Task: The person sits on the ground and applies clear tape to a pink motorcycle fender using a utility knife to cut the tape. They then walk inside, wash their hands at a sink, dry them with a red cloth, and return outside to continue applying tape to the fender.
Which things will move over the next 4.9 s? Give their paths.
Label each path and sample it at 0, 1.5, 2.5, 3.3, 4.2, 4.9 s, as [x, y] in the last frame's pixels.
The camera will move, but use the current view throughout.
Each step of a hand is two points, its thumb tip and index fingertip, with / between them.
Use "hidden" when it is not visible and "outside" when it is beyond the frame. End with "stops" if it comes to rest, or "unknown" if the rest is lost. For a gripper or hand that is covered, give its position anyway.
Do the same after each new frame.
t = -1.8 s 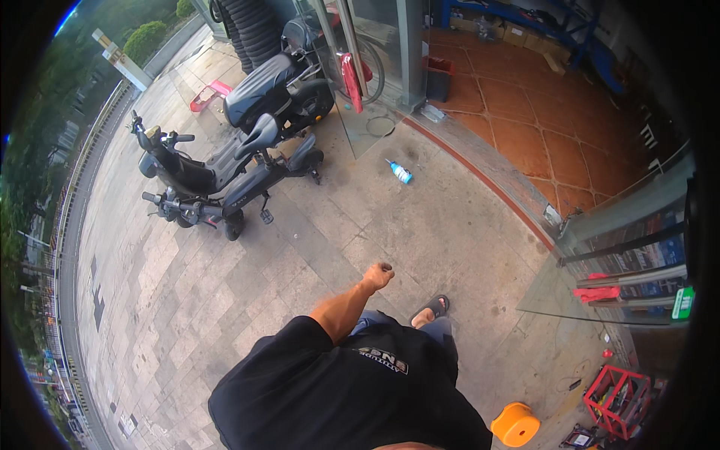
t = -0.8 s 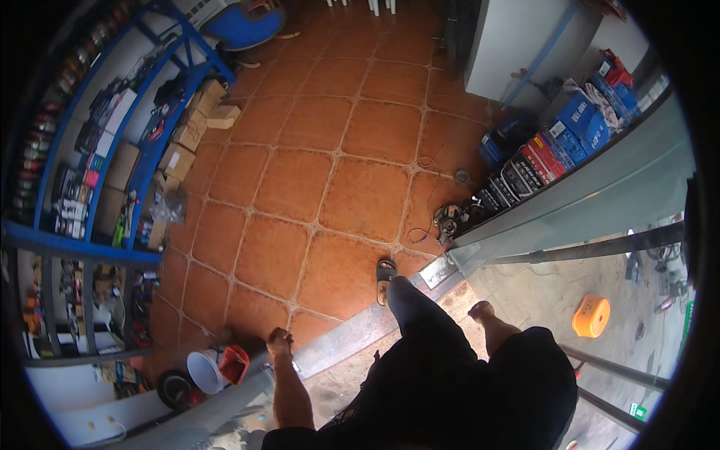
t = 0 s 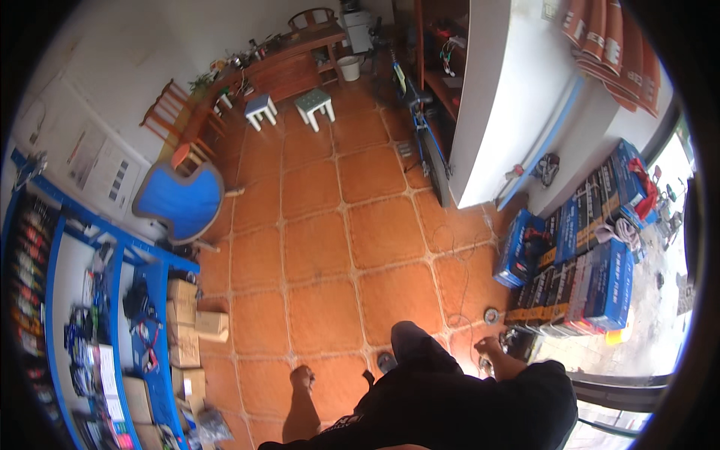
left hand: [305, 367]/[303, 372] [305, 70]/[305, 74] [350, 33]/[351, 34] [428, 6]/[428, 8] [487, 14]/[489, 17] [546, 40]/[547, 42]
right hand: [474, 348]/[476, 348] [347, 41]/[349, 42] [401, 9]/[404, 12] [447, 29]/[448, 33] [527, 35]/[528, 38] [563, 42]/[565, 46]

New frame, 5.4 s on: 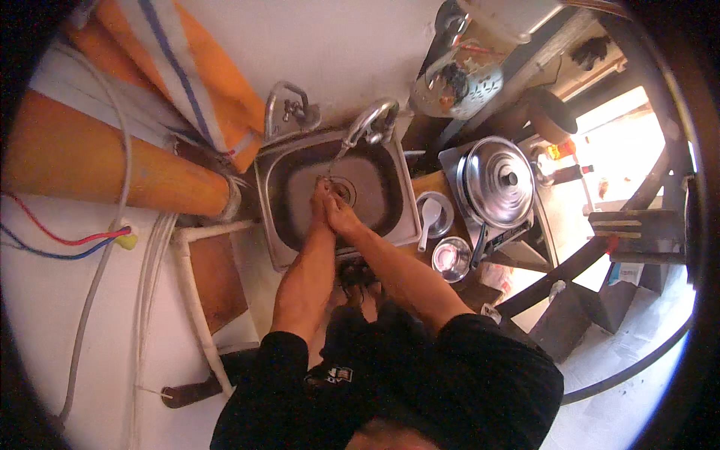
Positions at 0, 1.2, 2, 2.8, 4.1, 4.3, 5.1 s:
left hand: [321, 180]/[335, 181] [311, 193]/[327, 192] [328, 175]/[339, 181] [332, 181]/[341, 179] [345, 211]/[340, 195] [335, 217]/[332, 193] [345, 370]/[346, 366]
right hand: [327, 188]/[328, 187] [304, 199]/[314, 185] [319, 191]/[322, 184] [336, 187]/[323, 188] [313, 188]/[318, 187] [307, 187]/[311, 193] [323, 290]/[331, 285]

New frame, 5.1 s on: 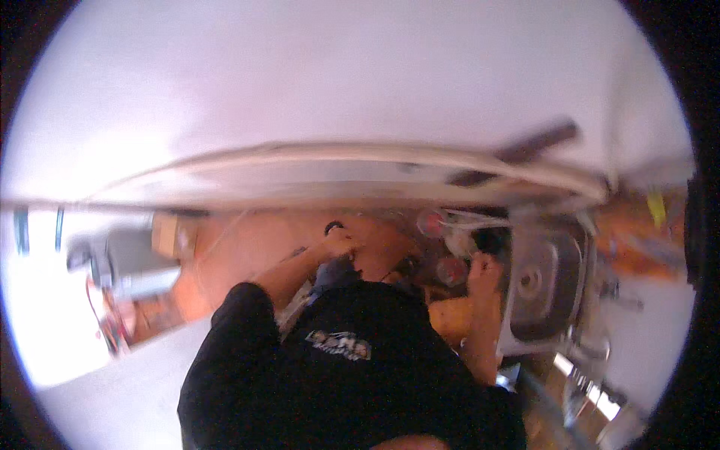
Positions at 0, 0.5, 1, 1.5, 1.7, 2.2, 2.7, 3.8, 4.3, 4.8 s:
left hand: [361, 240]/[360, 240] [219, 208]/[224, 206] [162, 303]/[163, 291] [129, 313]/[131, 308] [128, 315]/[129, 316] [130, 359]/[130, 357] [156, 407]/[155, 402] outside outside outside
right hand: [474, 254]/[472, 260] [212, 225]/[211, 212] [160, 301]/[156, 297] [138, 303]/[129, 308] [139, 308]/[130, 319] [133, 349]/[132, 361] [149, 391]/[148, 403] outside outside outside

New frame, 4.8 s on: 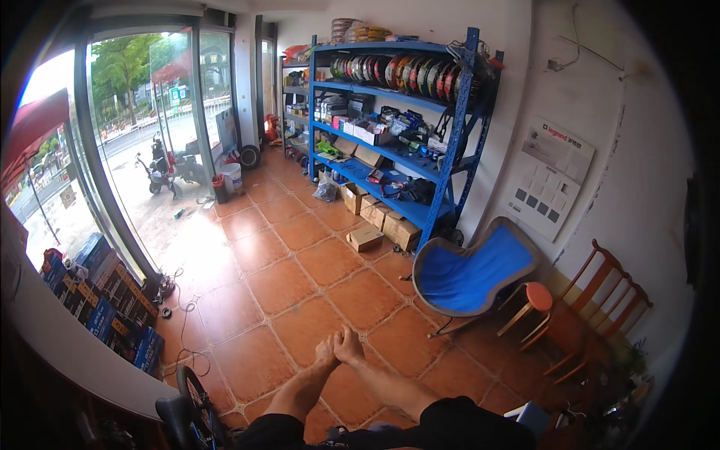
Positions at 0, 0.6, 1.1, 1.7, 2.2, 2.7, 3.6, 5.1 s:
left hand: [347, 346]/[342, 338] [290, 262]/[285, 247] [247, 224]/[242, 215] [221, 180]/[226, 187] [192, 189]/[188, 187] [166, 175]/[165, 167] [143, 219]/[142, 229] [113, 226]/[113, 228]
right hand: [330, 333]/[344, 320] [280, 251]/[277, 255] [240, 217]/[236, 219] [216, 185]/[214, 187] [189, 182]/[190, 182] [161, 164]/[163, 167] [194, 178]/[198, 179] [112, 216]/[112, 219]

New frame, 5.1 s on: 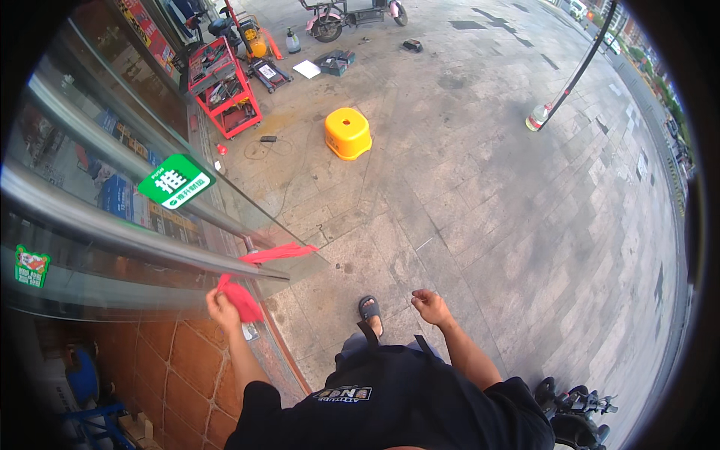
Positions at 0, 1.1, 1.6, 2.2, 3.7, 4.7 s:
red cloth: [240, 300] [527, 250] [507, 176] [458, 208] [461, 182] [480, 240]
left hand: [217, 295]/[218, 291] [478, 253]/[464, 249] [392, 208]/[389, 211] [427, 214]/[430, 205] [422, 179]/[444, 171] [440, 246]/[440, 245]
right hand: [413, 302]/[415, 296] [459, 230]/[454, 217] [478, 193]/[477, 182] [446, 201]/[444, 199] [423, 207]/[428, 182] [445, 222]/[435, 211]

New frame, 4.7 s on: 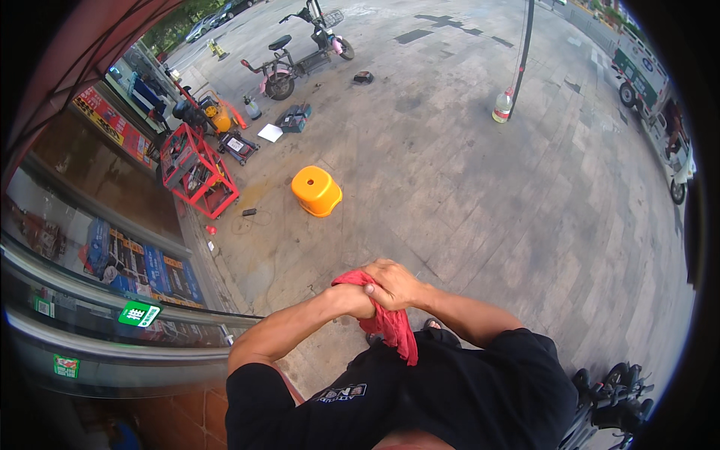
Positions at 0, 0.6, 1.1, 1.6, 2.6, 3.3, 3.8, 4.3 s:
red cloth: [382, 315] [392, 260] [370, 263] [360, 254] [366, 313] [380, 252] [402, 240] [302, 218]
left hand: [378, 308]/[381, 306] [384, 262]/[378, 231] [345, 256]/[369, 256] [364, 242]/[375, 225] [432, 310]/[439, 282] [364, 235]/[382, 226] [380, 223]/[387, 206] [279, 218]/[288, 203]
right hand: [366, 292]/[362, 278] [382, 245]/[361, 251] [362, 251]/[312, 269] [367, 226]/[362, 202] [367, 311]/[352, 293] [404, 305]/[373, 287] [399, 173]/[386, 159] [306, 238]/[303, 221]

